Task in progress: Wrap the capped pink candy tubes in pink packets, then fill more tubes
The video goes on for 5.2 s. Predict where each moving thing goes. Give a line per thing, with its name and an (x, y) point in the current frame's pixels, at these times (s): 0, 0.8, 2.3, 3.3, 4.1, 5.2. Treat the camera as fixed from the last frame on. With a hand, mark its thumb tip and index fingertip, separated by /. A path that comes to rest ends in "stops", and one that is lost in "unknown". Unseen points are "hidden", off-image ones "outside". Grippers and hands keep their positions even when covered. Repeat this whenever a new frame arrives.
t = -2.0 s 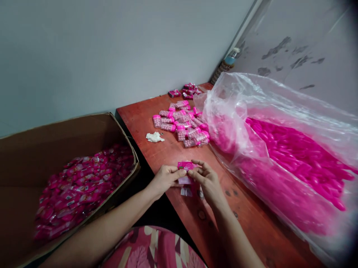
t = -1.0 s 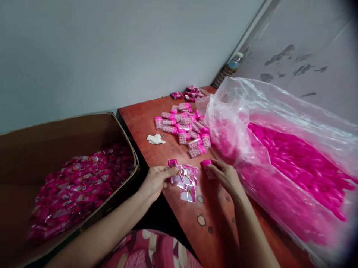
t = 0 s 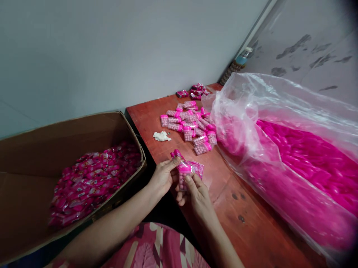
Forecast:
pink printed packet: hidden hidden (194, 172) (187, 170) (177, 159) (181, 154)
pink-capped candy tube: (202, 148) (202, 148) (202, 148) (202, 146) (214, 158) (188, 170)
left hand: (181, 158)/(180, 163) (191, 168)/(189, 176) (195, 173)/(198, 169) (188, 167)/(186, 173) (178, 155)/(176, 159) (188, 161)/(188, 167)
right hand: (186, 176)/(182, 178) (190, 175)/(189, 172) (211, 172)/(210, 172) (199, 151)/(205, 152) (218, 161)/(220, 162) (185, 176)/(184, 177)

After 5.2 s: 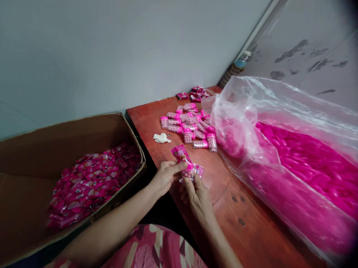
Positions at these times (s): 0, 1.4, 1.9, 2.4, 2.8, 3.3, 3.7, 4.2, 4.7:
pink printed packet: (181, 156) (188, 160) (187, 163) (183, 164) (182, 163) hidden hidden hidden hidden
left hand: (188, 163)/(187, 169) (193, 170)/(193, 175) (193, 174)/(193, 181) (193, 174)/(189, 181) (188, 169)/(182, 179) (153, 145)/(152, 138) (163, 139)/(165, 139) (194, 178)/(196, 166) (197, 176)/(199, 170)
right hand: (185, 178)/(184, 179) (189, 177)/(185, 182) (190, 177)/(186, 185) (193, 180)/(195, 181) (186, 177)/(188, 177) (181, 176)/(180, 173) (180, 180)/(181, 177) (233, 171)/(230, 172) (218, 171)/(214, 171)

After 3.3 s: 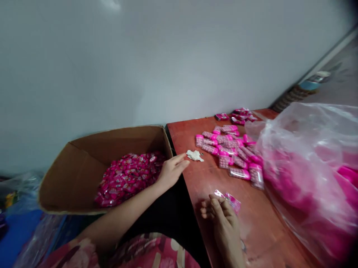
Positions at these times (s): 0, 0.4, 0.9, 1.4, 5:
pink printed packet: hidden hidden (227, 206) (231, 208) (170, 193)
left hand: (190, 159)/(189, 153) (197, 156)/(199, 156) (228, 210)/(232, 197) (232, 209)/(235, 202) (170, 192)/(177, 196)
right hand: (213, 200)/(211, 198) (211, 205)/(212, 202) (290, 223)/(285, 223) (264, 215)/(258, 213) (175, 191)/(180, 195)

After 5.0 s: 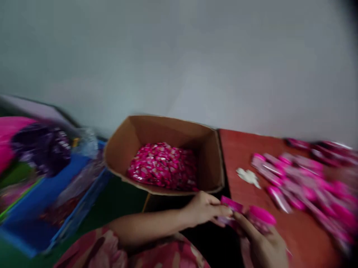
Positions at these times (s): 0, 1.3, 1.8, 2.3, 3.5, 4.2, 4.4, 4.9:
pink printed packet: (230, 210) hidden hidden (250, 204) (269, 217) (289, 226) (282, 222) (284, 230)
pink-capped candy tube: (261, 222) hidden hidden (259, 229) (280, 252) (280, 249) (278, 249) (283, 253)

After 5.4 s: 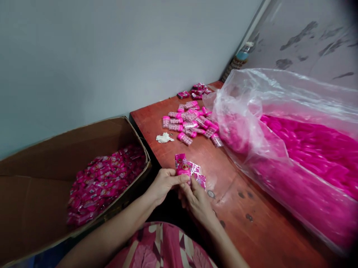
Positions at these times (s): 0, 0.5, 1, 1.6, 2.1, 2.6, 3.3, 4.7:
pink printed packet: (182, 166) (184, 163) (190, 167) (183, 161) (177, 168) hidden hidden hidden
pink-capped candy tube: (185, 179) (188, 178) (194, 182) (188, 177) (181, 172) hidden hidden hidden
pink printed packet: hidden hidden (200, 170) (200, 170) (200, 170) (196, 170) (188, 169) (178, 154)
pink-capped candy tube: (185, 138) (185, 138) (185, 138) (185, 138) (185, 138) (185, 138) (185, 138) (188, 166)
left hand: (189, 177)/(189, 181) (187, 172)/(189, 178) (195, 179)/(195, 186) (189, 168)/(187, 177) (177, 173)/(179, 176) (192, 177)/(197, 168) (189, 168)/(191, 171) (180, 152)/(180, 157)
right hand: (182, 181)/(182, 184) (186, 180)/(182, 185) (193, 183)/(188, 192) (194, 181)/(187, 184) (192, 183)/(191, 183) (220, 172)/(216, 175) (193, 169)/(195, 162) (185, 169)/(184, 176)

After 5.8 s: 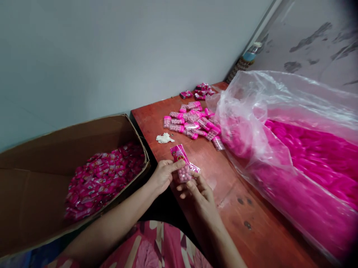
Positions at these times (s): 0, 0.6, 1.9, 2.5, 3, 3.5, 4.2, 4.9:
pink printed packet: (180, 156) (137, 154) hidden hidden hidden hidden hidden hidden
pink-capped candy tube: (184, 172) (137, 154) hidden hidden hidden hidden hidden hidden
pink printed packet: hidden (190, 172) (187, 169) (176, 157) (182, 157) (184, 157) (185, 159) (183, 162)
pink-capped candy tube: (218, 142) (218, 142) (218, 142) (217, 148) (192, 172) (190, 172) (189, 174) (185, 182)
left hand: (187, 163)/(186, 171) (173, 164)/(173, 156) (188, 168)/(190, 171) (177, 155)/(175, 157) (182, 156)/(181, 158) (189, 165)/(189, 169) (192, 167)/(191, 174) (189, 172)/(188, 181)

